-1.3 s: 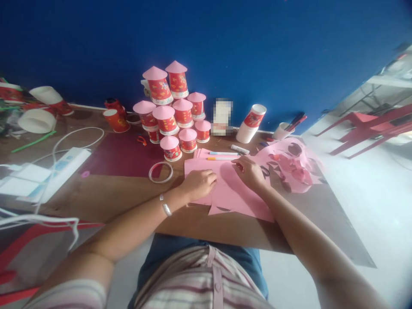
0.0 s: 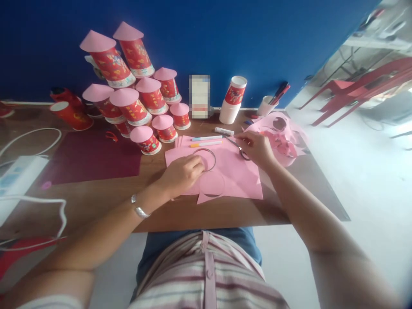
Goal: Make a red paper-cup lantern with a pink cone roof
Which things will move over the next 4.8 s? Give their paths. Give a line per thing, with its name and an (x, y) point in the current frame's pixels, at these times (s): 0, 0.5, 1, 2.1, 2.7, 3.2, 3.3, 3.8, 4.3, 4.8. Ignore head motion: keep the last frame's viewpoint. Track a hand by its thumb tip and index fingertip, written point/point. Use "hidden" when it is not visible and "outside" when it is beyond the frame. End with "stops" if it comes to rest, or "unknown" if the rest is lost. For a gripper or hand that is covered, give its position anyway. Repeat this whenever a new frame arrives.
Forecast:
pink paper sheet with circular cutouts: (229, 174) (229, 174) (210, 171) (209, 172) (206, 171) (197, 173) (198, 174) (204, 175) (208, 175) (208, 179)
thin metal ring: (204, 160) (213, 169) (229, 163) (230, 166) (229, 165) (223, 170) (222, 173) (231, 166) (232, 159) (218, 167)
black-handled scissors: (240, 149) (241, 151) (241, 151) (241, 151) (241, 151) (241, 151) (241, 151) (241, 151) (241, 151) (232, 153)
left hand: (203, 169)/(200, 172) (210, 179)/(209, 177) (199, 197)/(196, 202) (162, 189)/(171, 184) (156, 185)/(163, 188) (147, 192)/(152, 194) (148, 193)/(154, 195) (155, 192)/(163, 191) (169, 195)/(176, 195) (159, 181)/(152, 176)
right hand: (237, 139)/(233, 139) (225, 179)/(219, 177) (241, 170)/(238, 177) (239, 174)/(238, 180) (239, 170)/(240, 178) (241, 177)/(235, 183) (240, 180)/(235, 186) (244, 174)/(240, 176) (244, 167)/(239, 170) (239, 156)/(236, 155)

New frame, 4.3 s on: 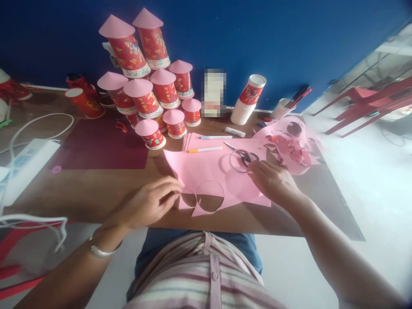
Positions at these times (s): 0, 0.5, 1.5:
pink paper sheet with circular cutouts: (216, 176) (214, 179) (227, 174)
thin metal ring: (241, 161) (225, 168) hidden
black-handled scissors: (244, 154) (241, 155) (244, 165)
left hand: (174, 192)/(182, 193) (165, 176)/(158, 170) (191, 165)/(194, 155)
right hand: (253, 171)/(248, 174) (249, 158)/(245, 158) (257, 168)/(244, 164)

